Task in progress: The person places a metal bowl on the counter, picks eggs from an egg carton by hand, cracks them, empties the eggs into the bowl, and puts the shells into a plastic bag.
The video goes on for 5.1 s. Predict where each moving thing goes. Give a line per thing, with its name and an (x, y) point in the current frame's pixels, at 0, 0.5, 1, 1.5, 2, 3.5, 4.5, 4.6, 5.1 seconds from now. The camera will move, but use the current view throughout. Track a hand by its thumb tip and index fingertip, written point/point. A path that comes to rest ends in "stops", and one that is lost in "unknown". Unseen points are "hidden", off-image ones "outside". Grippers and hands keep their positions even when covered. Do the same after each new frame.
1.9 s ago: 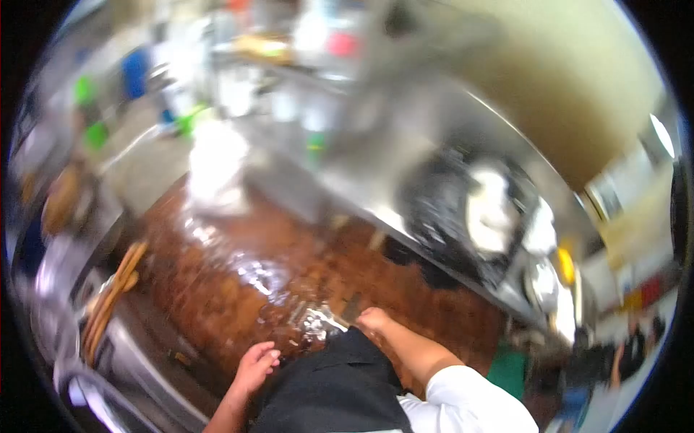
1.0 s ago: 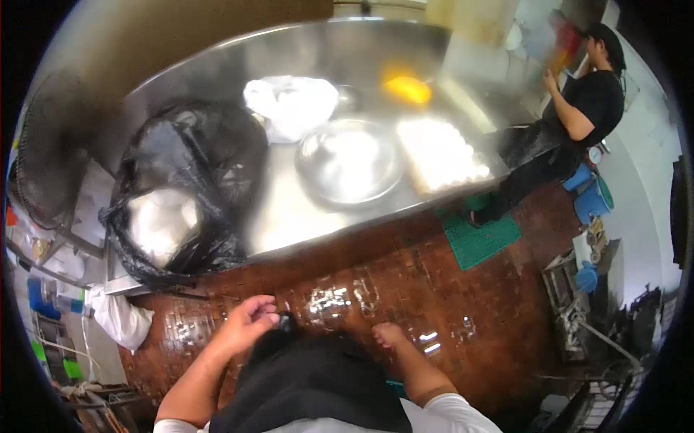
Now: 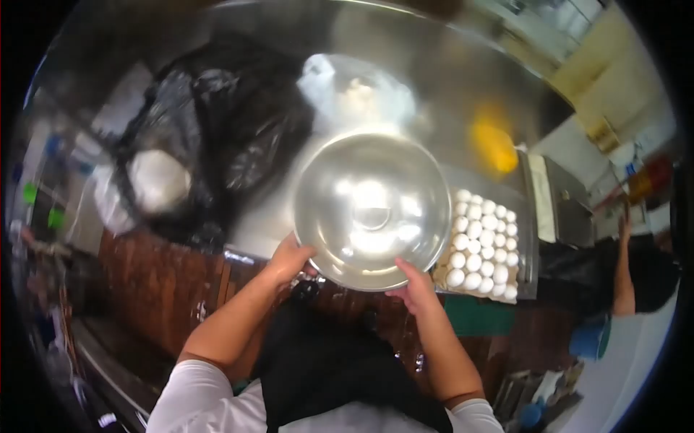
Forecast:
large metal bowl: (372, 211) (264, 322) (229, 315) (355, 219) (349, 193) stops
white egg: hidden hidden hidden hidden hidden (423, 279) hidden hidden (518, 264)
left hand: (316, 249)/(316, 236) (162, 361)/(169, 353) (161, 375)/(167, 365) (280, 305)/(282, 295) (302, 245)/(301, 234) (331, 227)/(332, 217) (380, 238)/(385, 221) (429, 241)/(442, 222) (480, 235)/(483, 232)
right hand: (402, 259)/(392, 261) (334, 327)/(325, 302) (297, 334)/(292, 305) (381, 278)/(376, 272) (373, 240)/(361, 252) (423, 283)/(428, 272) (503, 247)/(515, 238) (492, 242)/(504, 233) (525, 262)/(517, 255)

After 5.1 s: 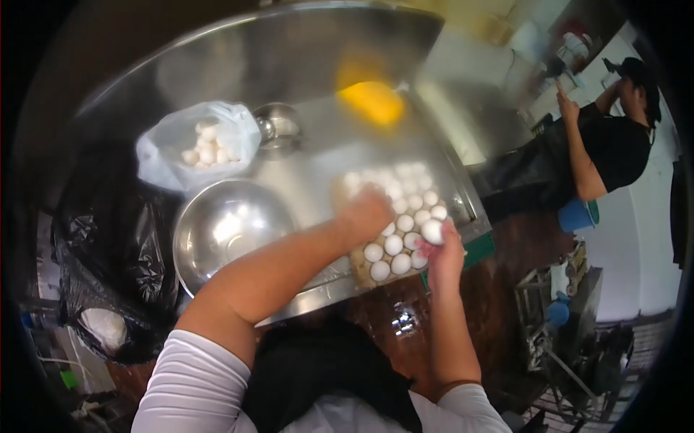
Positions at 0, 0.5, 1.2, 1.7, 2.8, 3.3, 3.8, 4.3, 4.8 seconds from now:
white egg: (434, 232) (332, 308) (326, 306) (276, 294) (225, 247) (223, 226) hidden hidden hidden
white egg: hidden (245, 256) (228, 288) (217, 309) hidden hidden (198, 294) (328, 282) (308, 271)
left hand: (377, 222)/(380, 216) (242, 257)/(247, 239) (248, 340)/(244, 316) (237, 320)/(233, 287) (214, 266)/(210, 248) (212, 261)/(190, 237) (171, 273)/(199, 264) (202, 278)/(216, 264) (233, 299)/(231, 271)
right hand: (440, 227)/(429, 223) (330, 318)/(335, 299) (321, 314)/(331, 297) (287, 288)/(272, 287) (220, 245)/(232, 238) (219, 213)/(216, 221) (200, 290)/(192, 260) (323, 289)/(330, 269) (312, 270)/(308, 260)

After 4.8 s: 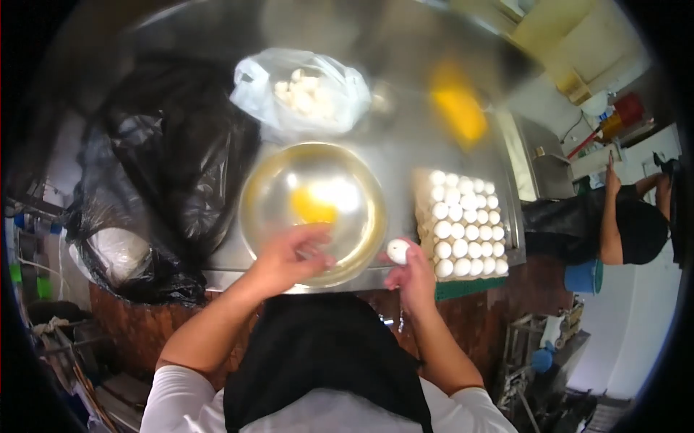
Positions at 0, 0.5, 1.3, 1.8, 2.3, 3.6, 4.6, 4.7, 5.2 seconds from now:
white egg: (399, 251) (343, 231) (331, 230) (325, 223) (330, 221) hidden hidden hidden hidden
white egg: hidden hidden hidden hidden hidden (472, 203) (398, 259) (401, 253) (398, 238)
white egg: hidden hidden hidden hidden hidden hidden (283, 249) (290, 256) (305, 243)
left hand: (327, 261)/(328, 231) (338, 244)/(337, 222) (328, 239)/(327, 219) (311, 229)/(313, 214) (324, 235)/(317, 207) (458, 206)/(455, 188) (293, 228)/(299, 218) (302, 235)/(307, 222) (326, 253)/(329, 230)
right hand: (407, 251)/(398, 241) (359, 219)/(338, 223) (344, 218)/(326, 227) (338, 212)/(322, 219) (338, 205)/(322, 211) (470, 211)/(479, 199) (393, 268)/(401, 248) (395, 264)/(404, 244) (408, 235)/(394, 230)

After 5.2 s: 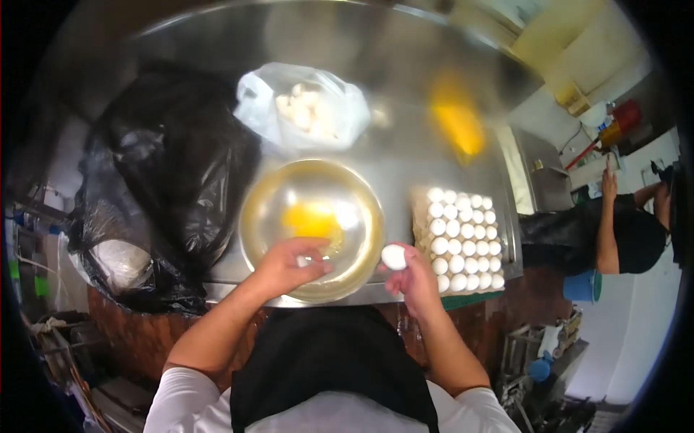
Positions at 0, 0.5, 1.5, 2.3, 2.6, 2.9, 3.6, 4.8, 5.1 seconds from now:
white egg: (395, 257) (334, 244) (322, 228) hidden hidden hidden hidden hidden hidden
white egg: (304, 261) (309, 251) (294, 240) (292, 271) (404, 266) (390, 281) (350, 255) (330, 240) (332, 231)
left hand: (325, 270)/(327, 248) (333, 257)/(332, 235) (317, 244)/(311, 219) (263, 235)/(295, 233) (308, 243)/(321, 235) (308, 240)/(320, 233) (346, 270)/(342, 246) (322, 250)/(323, 234) (318, 246)/(321, 227)
right hand: (404, 254)/(391, 249) (347, 232)/(333, 237) (331, 219)/(326, 222) (295, 288)/(287, 255) (398, 272)/(409, 254) (388, 285)/(397, 267) (368, 241)/(345, 245) (336, 230)/(328, 237) (332, 232)/(337, 221)

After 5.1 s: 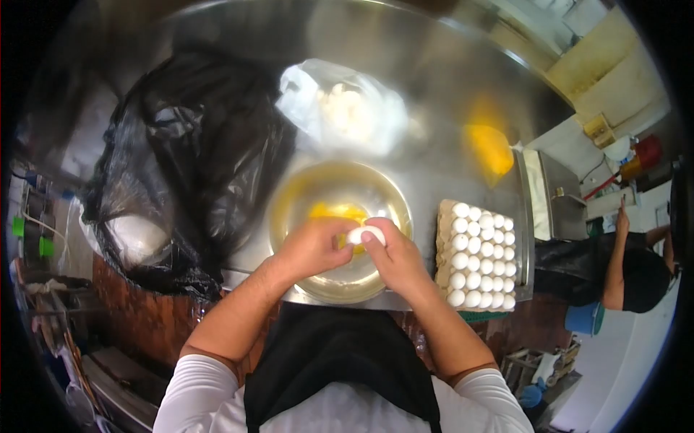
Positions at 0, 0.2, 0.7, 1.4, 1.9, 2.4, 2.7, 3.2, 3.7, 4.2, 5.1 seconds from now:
white egg: hidden hidden hidden (486, 220) (449, 268) (417, 287) (406, 269) (367, 253) (364, 250) (360, 241) hidden
left hand: (350, 248)/(355, 231) (351, 250)/(357, 231) (327, 266)/(330, 246) (337, 265)/(335, 247) (336, 262)/(337, 245) (336, 261)/(339, 245) (363, 274)/(365, 245) (364, 265)/(366, 243) (360, 258)/(362, 241) (350, 251)/(357, 232) (314, 262)/(318, 244)
right hand: (367, 237)/(370, 226) (370, 238)/(370, 227) (387, 137)/(367, 142) (481, 228)/(490, 214) (460, 259)/(443, 261) (415, 287)/(423, 274) (422, 258)/(397, 260) (380, 241)/(363, 247) (374, 240)/(360, 246) (368, 236)/(363, 237) (379, 102)/(383, 104)

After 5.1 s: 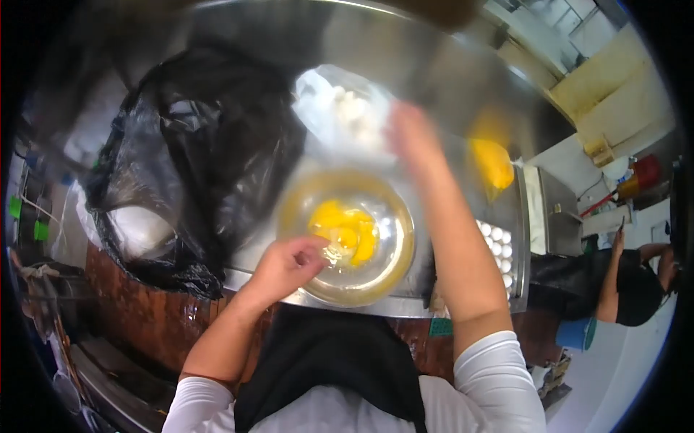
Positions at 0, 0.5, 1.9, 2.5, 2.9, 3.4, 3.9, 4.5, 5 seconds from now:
left hand: (322, 265)/(326, 247) (324, 261)/(326, 246) (305, 270)/(305, 255) (302, 268)/(302, 254) (303, 271)/(303, 256) (303, 273)/(303, 258) (304, 273)/(303, 256) (279, 304)/(281, 291) (268, 305)/(267, 295)
right hand: (395, 114)/(396, 115) (449, 239)/(449, 228) (359, 274)/(350, 265) (369, 266)/(362, 256) (364, 266)/(358, 259) (353, 279)/(343, 273) (341, 296)/(329, 298) (315, 308)/(294, 299) (302, 312)/(277, 302)

